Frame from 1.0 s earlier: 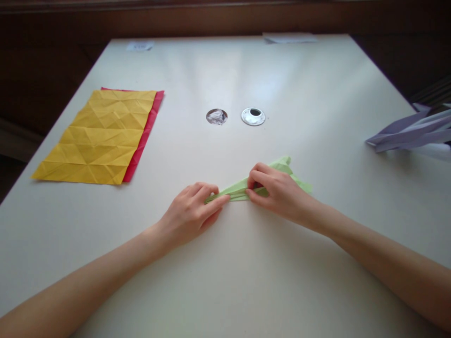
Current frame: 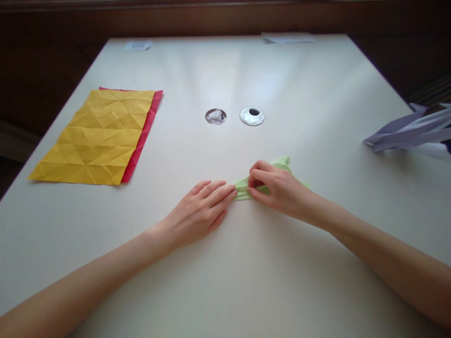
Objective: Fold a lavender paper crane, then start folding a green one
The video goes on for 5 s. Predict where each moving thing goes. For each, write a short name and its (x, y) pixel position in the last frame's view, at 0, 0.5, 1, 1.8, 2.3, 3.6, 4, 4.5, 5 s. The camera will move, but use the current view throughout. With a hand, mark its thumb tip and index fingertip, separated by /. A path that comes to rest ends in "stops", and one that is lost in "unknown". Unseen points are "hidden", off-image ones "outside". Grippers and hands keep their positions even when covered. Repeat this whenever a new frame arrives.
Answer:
light green folded paper: (245, 187) (253, 183) (257, 182) (258, 183) (257, 182) (264, 182) (257, 185) (254, 175) (248, 192)
left hand: (224, 209)/(238, 195) (236, 206)/(247, 194) (235, 207)/(247, 194) (234, 206)/(247, 195) (235, 207)/(248, 194) (234, 206)/(249, 195) (235, 207)/(249, 194) (233, 206)/(249, 193) (230, 196)/(237, 196)
right hand: (253, 187)/(256, 192) (259, 186)/(264, 191) (262, 182)/(271, 187) (266, 185)/(274, 189) (264, 182)/(273, 187) (272, 185)/(284, 182) (264, 187)/(267, 187) (258, 188)/(258, 193) (255, 190)/(255, 196)

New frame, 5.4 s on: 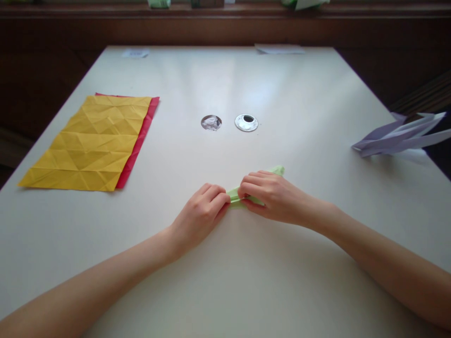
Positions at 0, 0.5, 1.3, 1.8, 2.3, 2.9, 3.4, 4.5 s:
light green folded paper: (241, 195) (253, 192) (243, 196) (237, 194) (234, 198) (237, 190) (236, 192) (249, 188)
left hand: (227, 202)/(230, 206) (227, 202)/(224, 208) (223, 198)/(218, 203) (222, 198)/(219, 199) (226, 200)/(226, 204) (217, 192)/(217, 194) (221, 195)/(221, 193) (219, 191)/(217, 194)
right hand: (244, 197)/(246, 203) (237, 200)/(237, 205) (250, 194)/(255, 202) (240, 194)/(245, 200) (238, 199)/(244, 206) (243, 189)/(246, 195) (242, 192)/(245, 199) (260, 181)/(261, 189)

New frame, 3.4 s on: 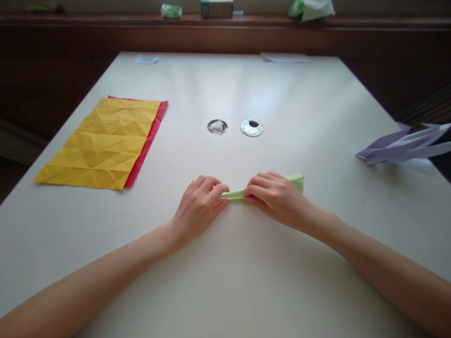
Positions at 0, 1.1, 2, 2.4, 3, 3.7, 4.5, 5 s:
light green folded paper: (241, 194) (253, 191) (249, 191) (247, 192) (241, 189) (260, 186) stops
left hand: (226, 197)/(226, 195) (224, 193)/(222, 196) (223, 192)/(220, 196) (223, 193)/(221, 196) (223, 195)/(225, 199) (225, 210)/(233, 201) (231, 216)/(234, 197) (227, 220)/(222, 190)
right hand: (247, 195)/(250, 202) (265, 185)/(266, 193) (251, 191)/(244, 186) (248, 190)/(243, 188) (249, 191)/(248, 197) (248, 206)/(241, 205) (241, 213)/(229, 197) (226, 234)/(226, 191)

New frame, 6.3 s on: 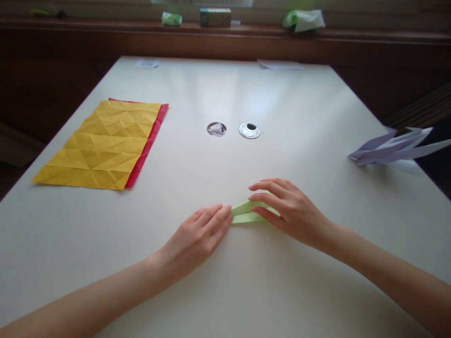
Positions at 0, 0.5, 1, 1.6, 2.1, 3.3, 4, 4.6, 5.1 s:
light green folded paper: (251, 210) (241, 217) (248, 201) (250, 202) (252, 197) (255, 190) stops
left hand: (217, 228)/(232, 218) (217, 227)/(226, 220) (216, 228)/(227, 215) (216, 226)/(231, 209) (222, 239)/(234, 229) (236, 271)/(253, 243) (236, 259)/(251, 243) (239, 260)/(252, 237) (239, 259)/(251, 238)
right hand: (257, 206)/(253, 202) (243, 216)/(250, 220) (244, 204)/(246, 202) (242, 208)/(236, 211) (249, 208)/(251, 214) (258, 213)/(256, 217) stops

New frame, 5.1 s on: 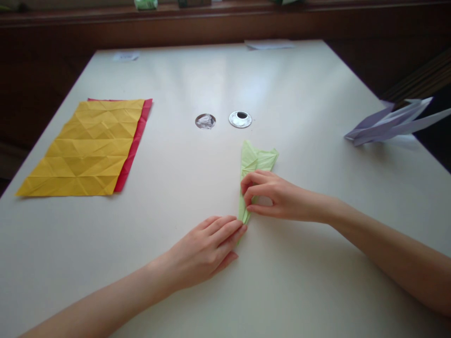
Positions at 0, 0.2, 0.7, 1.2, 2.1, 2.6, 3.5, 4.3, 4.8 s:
left hand: (236, 254)/(247, 231) (235, 253)/(246, 230) (235, 253)/(248, 229) (232, 251)/(238, 242) (228, 244)/(245, 229) (228, 243)/(245, 228) (231, 245)/(245, 231) (232, 246)/(250, 224) (246, 213)/(253, 204)
right hand: (251, 207)/(251, 211) (252, 208)/(253, 211) (249, 206)/(253, 208) (249, 204)/(251, 208) (249, 206)/(252, 208) (249, 206)/(252, 208) (252, 195)/(258, 197) stops

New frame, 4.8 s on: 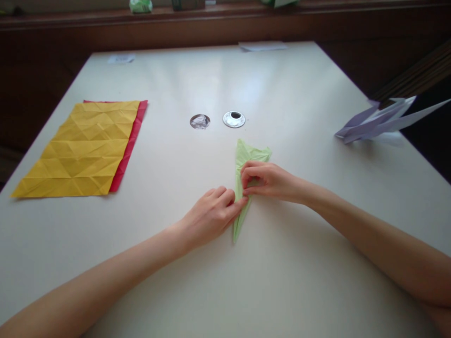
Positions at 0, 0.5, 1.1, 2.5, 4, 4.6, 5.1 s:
light green folded paper: (242, 185) (244, 189) (244, 189) (239, 202) stops
left hand: (239, 210)/(247, 201) (233, 229)/(242, 219) (230, 247)/(240, 235) (205, 223)/(211, 209) (200, 217)/(201, 213) (203, 218)/(207, 211) (204, 221)/(209, 210)
right hand: (245, 191)/(249, 191) (248, 187)/(248, 190) (247, 188)/(247, 190) (245, 199)/(254, 201) stops

